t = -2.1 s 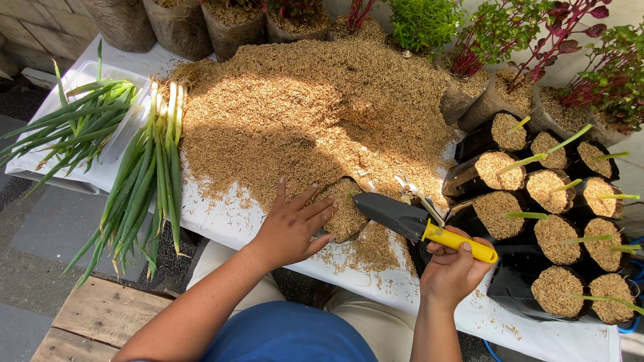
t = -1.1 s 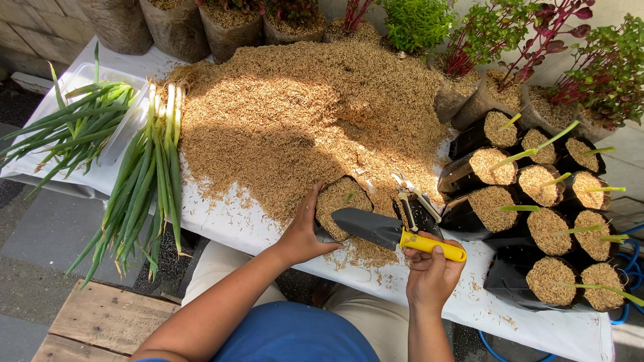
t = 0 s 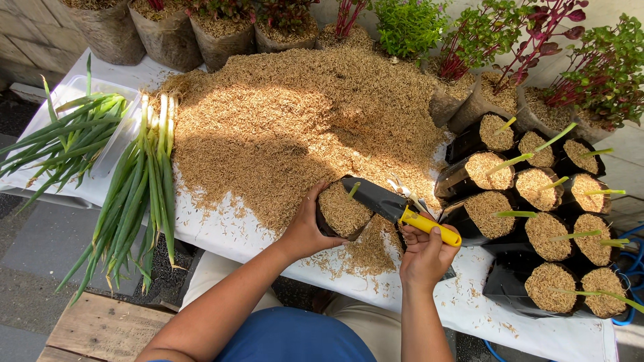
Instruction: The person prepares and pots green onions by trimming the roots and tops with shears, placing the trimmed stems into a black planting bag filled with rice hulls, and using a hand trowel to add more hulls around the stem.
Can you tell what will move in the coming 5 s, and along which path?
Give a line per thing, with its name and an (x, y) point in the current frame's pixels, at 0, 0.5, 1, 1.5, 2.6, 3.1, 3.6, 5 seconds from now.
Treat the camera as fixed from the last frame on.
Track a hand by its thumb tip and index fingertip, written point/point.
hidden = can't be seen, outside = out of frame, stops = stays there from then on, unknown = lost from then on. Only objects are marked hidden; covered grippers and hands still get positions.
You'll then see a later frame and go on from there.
yellow-handled hand trowel: (401, 212) (408, 229) (396, 231) (408, 231) (373, 213) (379, 217) stops
black planting bag with rice hulls and onion stem: (343, 210) (344, 206) (345, 206) (344, 206) (338, 215) (342, 213) (439, 260) (478, 266)
flat empty black planting bag: (423, 239) (423, 239) (423, 239) (423, 239) (423, 239) (423, 239) (423, 239) (459, 239)
left hand: (346, 244)/(321, 183) (352, 240)/(326, 184) (353, 241)/(322, 184) (349, 239)/(326, 185) (337, 253)/(312, 196) (337, 248)/(315, 193) (425, 292)/(423, 223) (432, 292)/(442, 244)
right hand: (436, 230)/(444, 229) (445, 243)/(448, 241) (433, 241)/(439, 239) (449, 238)/(456, 235) (376, 241)/(383, 222) (336, 251)/(370, 217) (416, 295)/(464, 274) (456, 287)/(505, 289)

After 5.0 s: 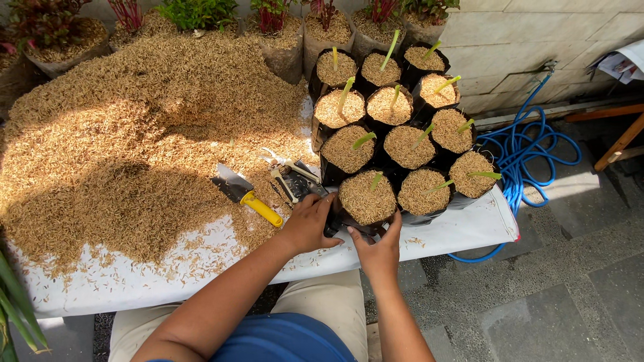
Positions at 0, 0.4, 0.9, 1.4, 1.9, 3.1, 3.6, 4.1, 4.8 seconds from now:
flat empty black planting bag: (304, 190) (304, 190) (299, 201) (283, 202) stops
left hand: (339, 242)/(333, 195) (341, 236)/(335, 189) (317, 247)/(326, 205) (304, 250)/(309, 224) (331, 239)/(324, 198) (345, 218)/(333, 179) (344, 218)/(338, 185) (282, 220)/(303, 212) (167, 289)/(170, 311)
right hand: (352, 228)/(396, 210) (353, 228)/(398, 214) (355, 223)/(398, 211) (354, 245)/(391, 237) (354, 240)/(387, 232) (359, 234)/(394, 221) (356, 235)/(390, 220) (308, 259)/(316, 227) (267, 198)/(293, 172)

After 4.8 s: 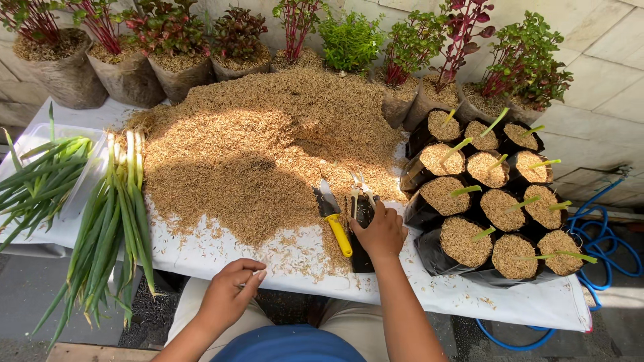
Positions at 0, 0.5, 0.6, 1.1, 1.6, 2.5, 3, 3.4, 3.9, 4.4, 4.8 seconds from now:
cream-handled pruning shears: (362, 195) (362, 198) (363, 198) (348, 204) (331, 248) (343, 245) (321, 246) (281, 249) (286, 238) (298, 237) (298, 237)
left hand: (261, 275)/(256, 296) (252, 289)/(259, 305) (258, 285)/(265, 298) (284, 262)/(290, 276) (286, 244)/(253, 210) (293, 175)/(322, 142) (303, 154)/(306, 157) (251, 190)/(252, 189) (250, 215)/(222, 195) (279, 182)/(240, 170) (272, 189)/(256, 182)
right hand: (351, 221)/(378, 204) (353, 204)/(386, 194) (356, 202)/(378, 198) (353, 217)/(353, 198) (343, 274)/(339, 239) (354, 273)/(353, 239) (336, 280)/(329, 242) (298, 285)/(292, 244) (305, 268)/(311, 236) (357, 254)/(362, 235) (369, 248)/(389, 232)

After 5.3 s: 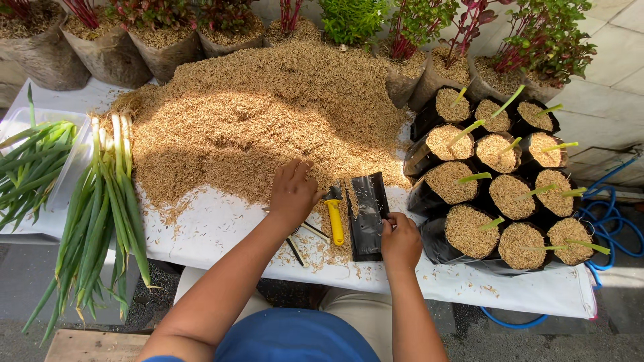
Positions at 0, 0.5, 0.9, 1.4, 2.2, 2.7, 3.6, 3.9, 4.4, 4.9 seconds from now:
flat empty black planting bag: (368, 216) (366, 218) (365, 216) (375, 205) (378, 226) (377, 224) (389, 221) stops
left hand: (324, 192)/(311, 188) (318, 220)/(319, 200) (306, 227)/(307, 210) (304, 228)/(305, 212) (333, 234)/(335, 219) (357, 245)/(355, 223) (350, 259)/(361, 243) (354, 268)/(367, 252) stops
right hand: (386, 223)/(392, 216) (364, 229)/(389, 226) (369, 221)/(386, 217) (386, 221)/(397, 215) (389, 233)/(407, 212) (382, 244)/(392, 230) (377, 256)/(377, 240) (379, 255)/(378, 243) stops

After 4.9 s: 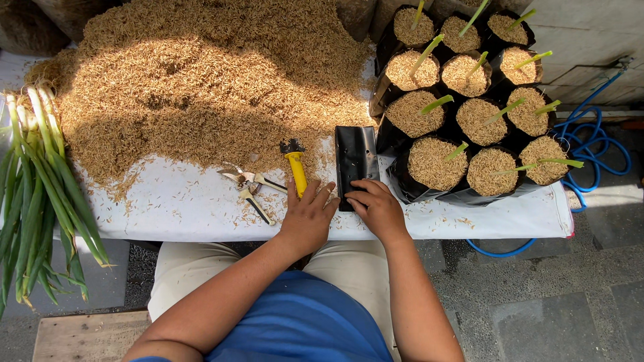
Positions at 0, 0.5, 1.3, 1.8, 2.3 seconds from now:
left hand: (322, 216)/(336, 203) (331, 215)/(347, 200) (331, 219)/(351, 190) (333, 217)/(351, 193) (347, 203)/(352, 187)
right hand: (349, 199)/(347, 195) (358, 195)/(359, 187) (358, 196)/(358, 185) (363, 192)/(358, 186) (380, 189)/(367, 180)

